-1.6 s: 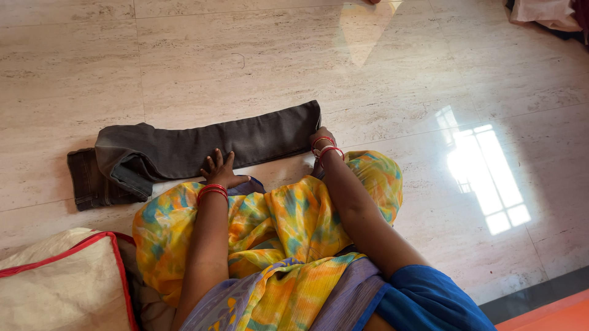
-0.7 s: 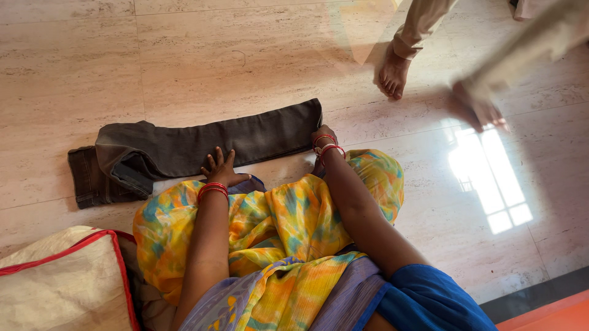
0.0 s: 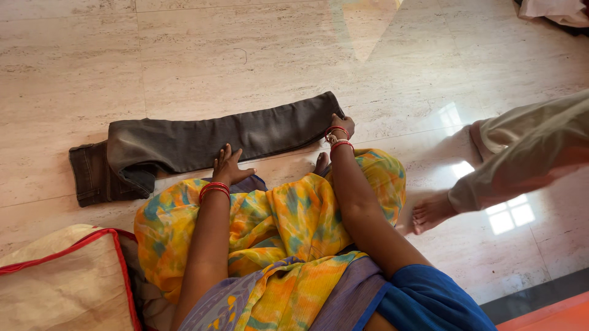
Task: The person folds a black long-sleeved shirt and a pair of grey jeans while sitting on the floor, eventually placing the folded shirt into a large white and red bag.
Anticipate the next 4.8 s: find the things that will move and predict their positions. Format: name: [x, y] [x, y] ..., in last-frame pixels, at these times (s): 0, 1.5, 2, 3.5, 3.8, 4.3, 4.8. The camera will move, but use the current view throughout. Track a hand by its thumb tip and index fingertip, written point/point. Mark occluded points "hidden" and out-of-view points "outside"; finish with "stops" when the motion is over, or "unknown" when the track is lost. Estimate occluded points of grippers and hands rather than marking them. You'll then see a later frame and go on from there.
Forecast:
dark grey jeans: [201, 145] [189, 149] [189, 149] [187, 150] [187, 150] [187, 146] [182, 152]
left hand: [255, 172]/[240, 149] [256, 177]/[246, 156] [255, 177]/[245, 156] [253, 177]/[242, 156] [253, 177]/[242, 156] [248, 160]/[239, 161] [271, 173]/[269, 149]
right hand: [333, 115]/[339, 119] [265, 151]/[279, 125] [266, 155]/[279, 133] [264, 156]/[277, 133] [264, 156]/[277, 133] [263, 160]/[278, 140] [272, 151]/[274, 142]

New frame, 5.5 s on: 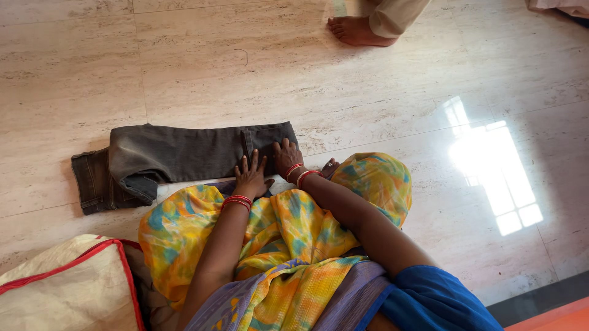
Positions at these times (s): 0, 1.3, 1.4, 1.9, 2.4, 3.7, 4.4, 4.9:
dark grey jeans: [186, 154] [189, 152] [193, 152] [197, 147] [230, 141] [209, 148] stops
left hand: [273, 181]/[264, 155] [274, 177]/[261, 150] [274, 176]/[261, 150] [271, 169]/[253, 145] [272, 174]/[257, 156] [265, 158]/[254, 147] [271, 150]/[263, 136] [274, 148]/[265, 143]
right hand: [274, 157]/[276, 147] [272, 143]/[287, 121] [279, 138]/[298, 117] [289, 153]/[295, 152] [348, 113]/[362, 114] [288, 145]/[300, 122] [287, 149]/[301, 126] [286, 154]/[293, 135]

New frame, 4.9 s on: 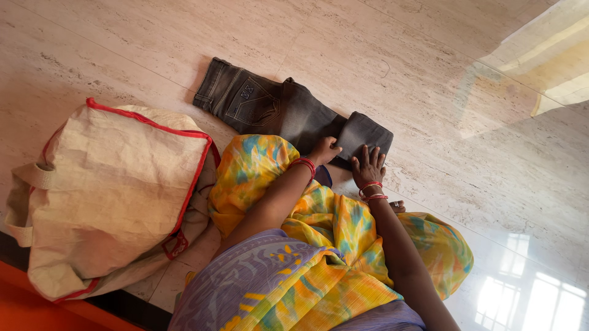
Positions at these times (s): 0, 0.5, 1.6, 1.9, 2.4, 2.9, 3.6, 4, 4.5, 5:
dark grey jeans: [294, 114] [292, 113] [287, 100] [285, 103] [284, 108] [304, 113] [298, 113] [295, 110] [301, 106] [300, 110]
left hand: [344, 147]/[338, 137] [330, 153]/[323, 146] [324, 150]/[324, 142] [320, 157]/[323, 142] [320, 155]/[325, 139] [321, 152]/[322, 141] outside outside outside outside
right hand: [352, 158]/[366, 146] [347, 160]/[361, 147] [332, 163]/[346, 149] [335, 156]/[347, 142] [337, 156]/[343, 143] [365, 167]/[381, 149] [350, 181]/[372, 150] stops

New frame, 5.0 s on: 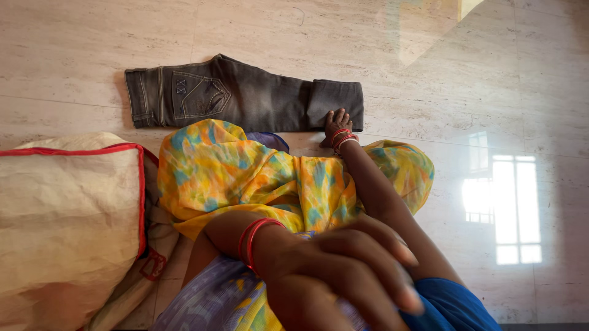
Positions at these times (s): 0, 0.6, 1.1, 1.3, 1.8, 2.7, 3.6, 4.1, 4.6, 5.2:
dark grey jeans: [246, 97] [243, 97] [240, 106] [238, 106] [240, 106] [235, 102] [235, 102] [235, 107] [270, 99] [247, 102]
left hand: outside/[345, 329] [325, 199]/[322, 192] [283, 160]/[262, 153] [283, 165]/[260, 162] [287, 164]/[266, 158] [275, 152]/[277, 161] [282, 131]/[279, 125] [279, 133]/[276, 122] [281, 124]/[278, 118] [282, 124]/[279, 110]
right hand: [319, 147]/[333, 110] [318, 147]/[332, 109] [318, 153]/[330, 114] [313, 153]/[313, 118] [303, 125]/[302, 109] [299, 125]/[302, 102] [351, 107]/[363, 104] [339, 115]/[348, 104] [367, 92]/[379, 78] [313, 106]/[326, 89]

